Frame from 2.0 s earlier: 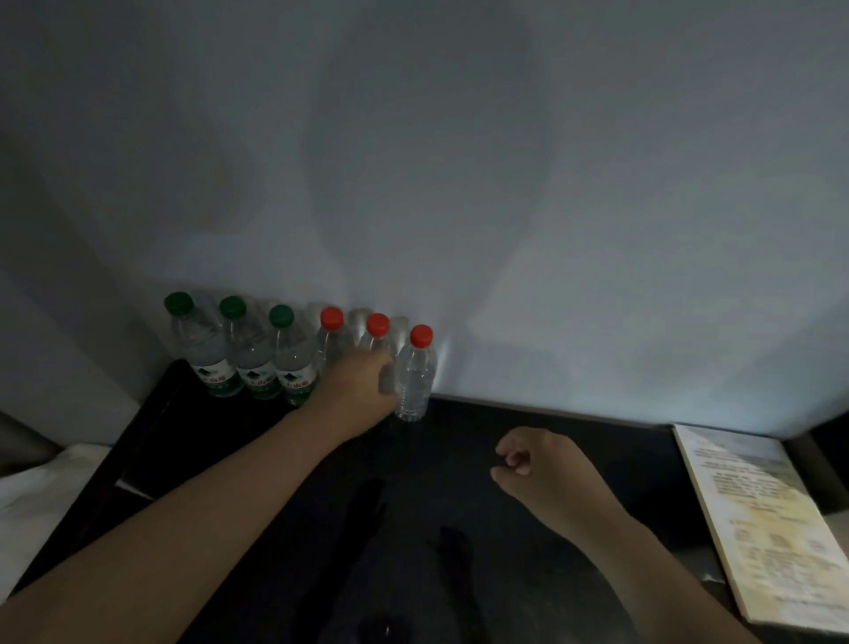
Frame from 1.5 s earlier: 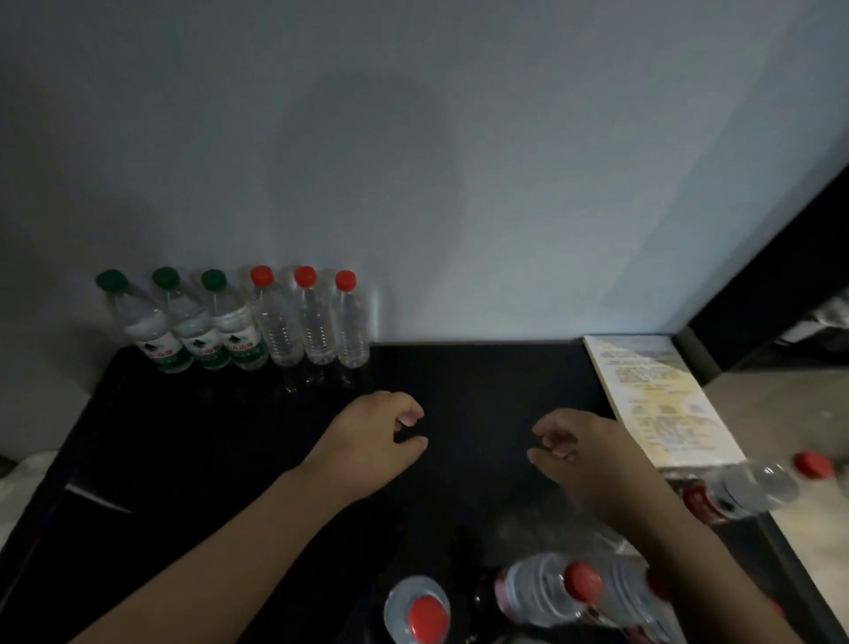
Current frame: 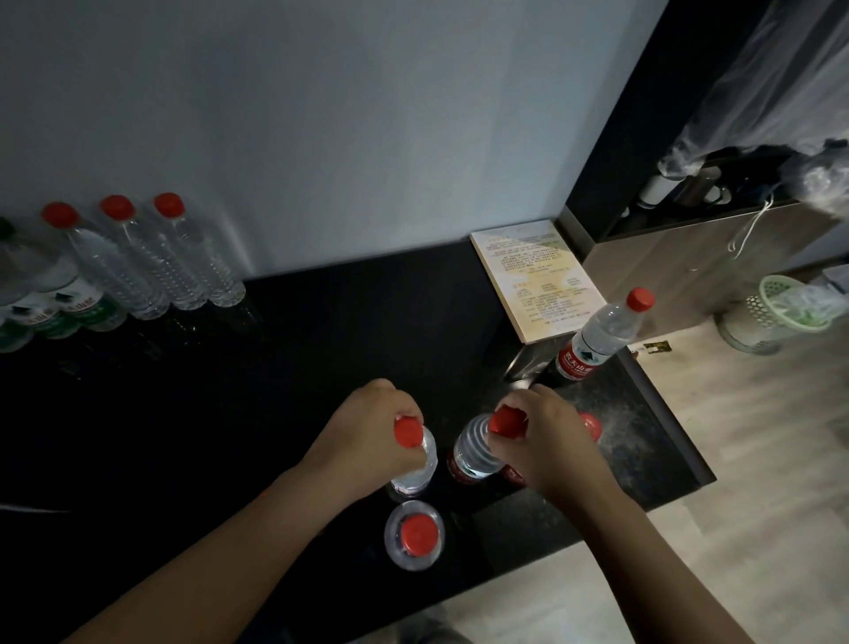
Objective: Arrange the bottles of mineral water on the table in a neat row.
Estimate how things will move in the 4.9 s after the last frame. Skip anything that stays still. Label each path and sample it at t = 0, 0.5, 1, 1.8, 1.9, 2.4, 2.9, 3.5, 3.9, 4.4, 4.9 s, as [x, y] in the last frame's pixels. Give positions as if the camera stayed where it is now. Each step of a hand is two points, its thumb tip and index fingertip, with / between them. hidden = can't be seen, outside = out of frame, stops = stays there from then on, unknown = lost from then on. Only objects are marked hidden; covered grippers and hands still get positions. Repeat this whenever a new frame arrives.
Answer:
red-capped water bottle with red and white label: [413, 459] [299, 403] [154, 400] [137, 378] [136, 376] [129, 364] [158, 346] [251, 283] [294, 249] [289, 239] [287, 242]
red-capped water bottle with red and white label: [480, 446] [419, 398] [308, 348] [251, 262] [246, 259] [230, 244] [232, 239] [239, 242] stops
left hand: [428, 450]/[428, 426] [305, 376]/[300, 358] [154, 355]/[150, 341] [125, 344]/[112, 326] [123, 344]/[109, 326] [117, 332]/[102, 317] [148, 314]/[135, 301] [243, 247]/[248, 237] [290, 213]/[290, 201] [287, 204]/[286, 191] [283, 202]/[282, 189]
right hand: [488, 432]/[490, 414] [432, 379]/[434, 356] [322, 311]/[321, 287] [247, 226]/[242, 218] [239, 220]/[234, 215] [223, 204]/[222, 202] [218, 204]/[216, 180] [339, 258]/[345, 237] [368, 266]/[375, 246] [364, 272]/[371, 254] [363, 276]/[370, 257]

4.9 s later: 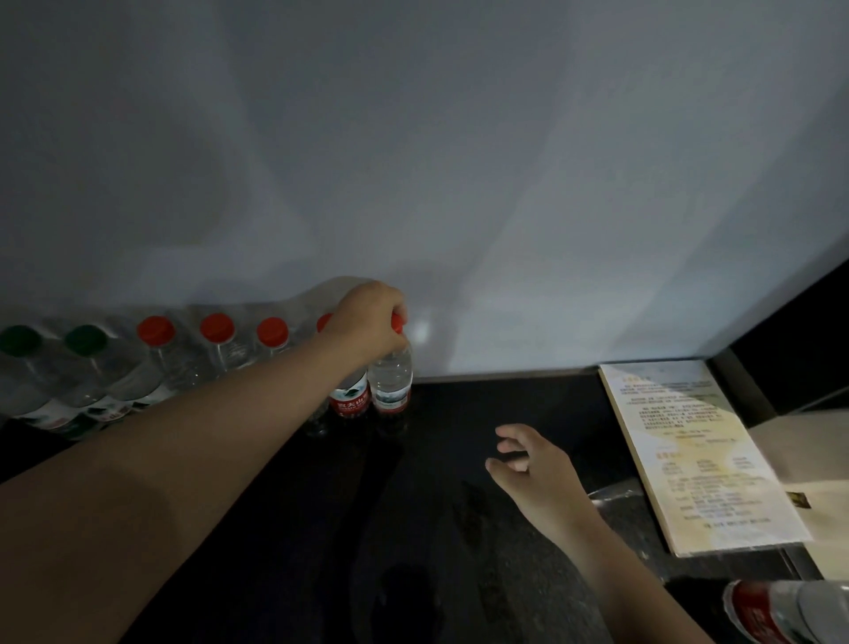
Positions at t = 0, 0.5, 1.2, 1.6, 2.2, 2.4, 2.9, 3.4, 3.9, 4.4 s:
red-capped water bottle with red and white label: outside outside outside outside outside outside outside [429, 570] [460, 417] [443, 363]
red-capped water bottle with red and white label: outside outside outside outside outside outside outside outside [614, 558] [568, 481]
left hand: [401, 340]/[402, 323] [405, 336]/[403, 306] outside outside outside outside outside [472, 630]/[463, 601] [501, 409]/[493, 396] [473, 340]/[466, 325]
right hand: [487, 458]/[495, 422] [485, 466]/[494, 426] outside outside outside outside outside outside [660, 562]/[666, 542] [595, 467]/[600, 445]

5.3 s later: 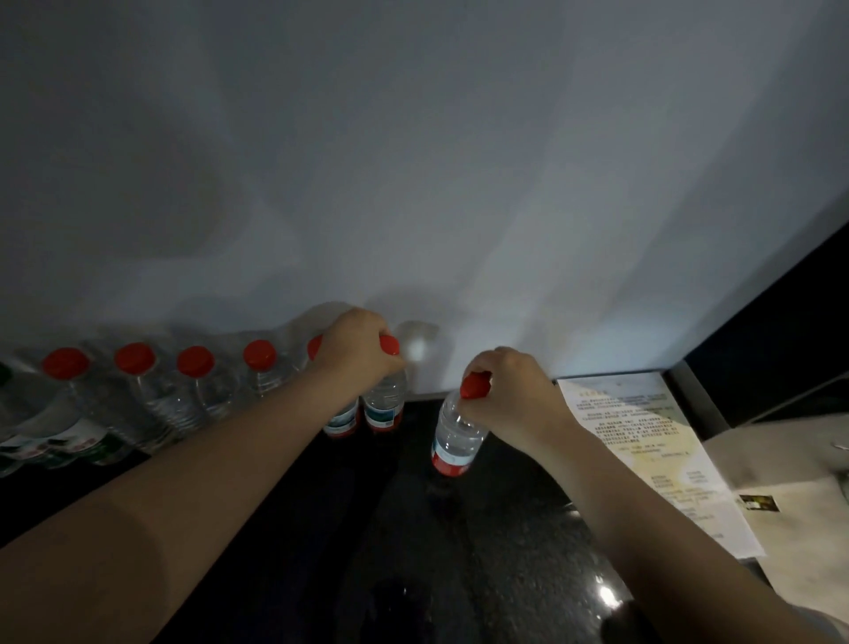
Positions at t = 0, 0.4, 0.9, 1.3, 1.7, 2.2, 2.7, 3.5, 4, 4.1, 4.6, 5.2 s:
red-capped water bottle with red and white label: [459, 429] [432, 393] stops
red-capped water bottle with red and white label: outside outside outside outside outside outside outside outside outside outside [558, 575] [500, 401]
red-capped water bottle with red and white label: [783, 641] [783, 641] [783, 641] [783, 641] [783, 641] [783, 641] [783, 641] [783, 641] [763, 640] [754, 640] [678, 542] [621, 475]
left hand: [402, 361]/[386, 352] [402, 361]/[383, 355] [401, 362]/[384, 360] [403, 358]/[385, 337] [406, 429]/[398, 400] outside outside outside outside outside [617, 595]/[611, 562] [537, 389]/[528, 365]
right hand: [464, 403]/[461, 379] [444, 363]/[439, 356] [437, 354]/[433, 345] [455, 373]/[456, 347] [543, 537]/[540, 496] outside outside outside outside/[839, 616] outside/[819, 617] [761, 551]/[757, 522] [667, 465]/[662, 427]

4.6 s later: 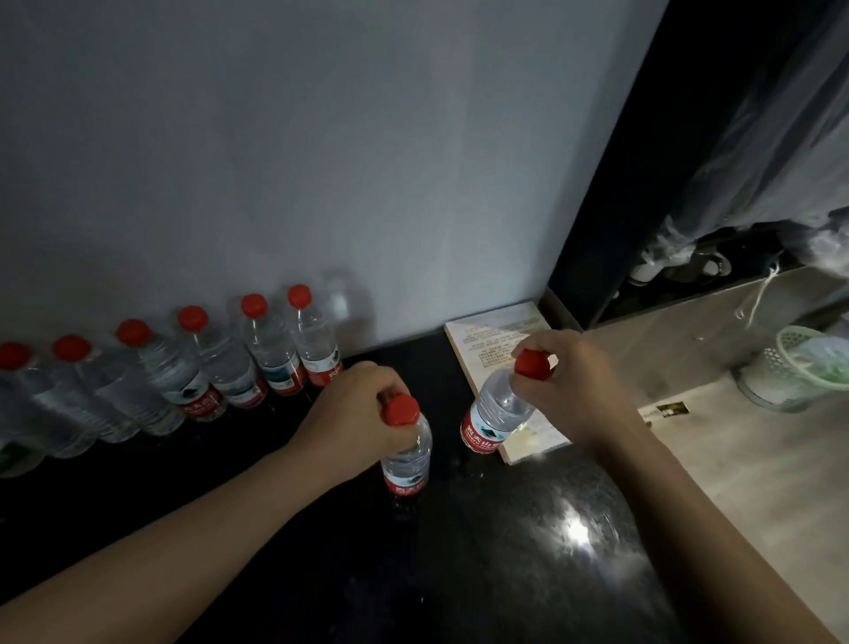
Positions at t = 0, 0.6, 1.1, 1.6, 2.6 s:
red-capped water bottle with red and white label: [405, 447] [367, 338] [355, 326] stops
red-capped water bottle with red and white label: [500, 405] [464, 366] [446, 351] [421, 333] [386, 314]
left hand: [420, 435]/[412, 411] [381, 313]/[369, 295] [365, 296]/[350, 280] [362, 296]/[346, 282] [346, 294]/[338, 287]
right hand: [516, 378]/[513, 360] [468, 342]/[463, 316] [447, 327]/[442, 305] [421, 307]/[416, 290] [392, 283]/[380, 275]

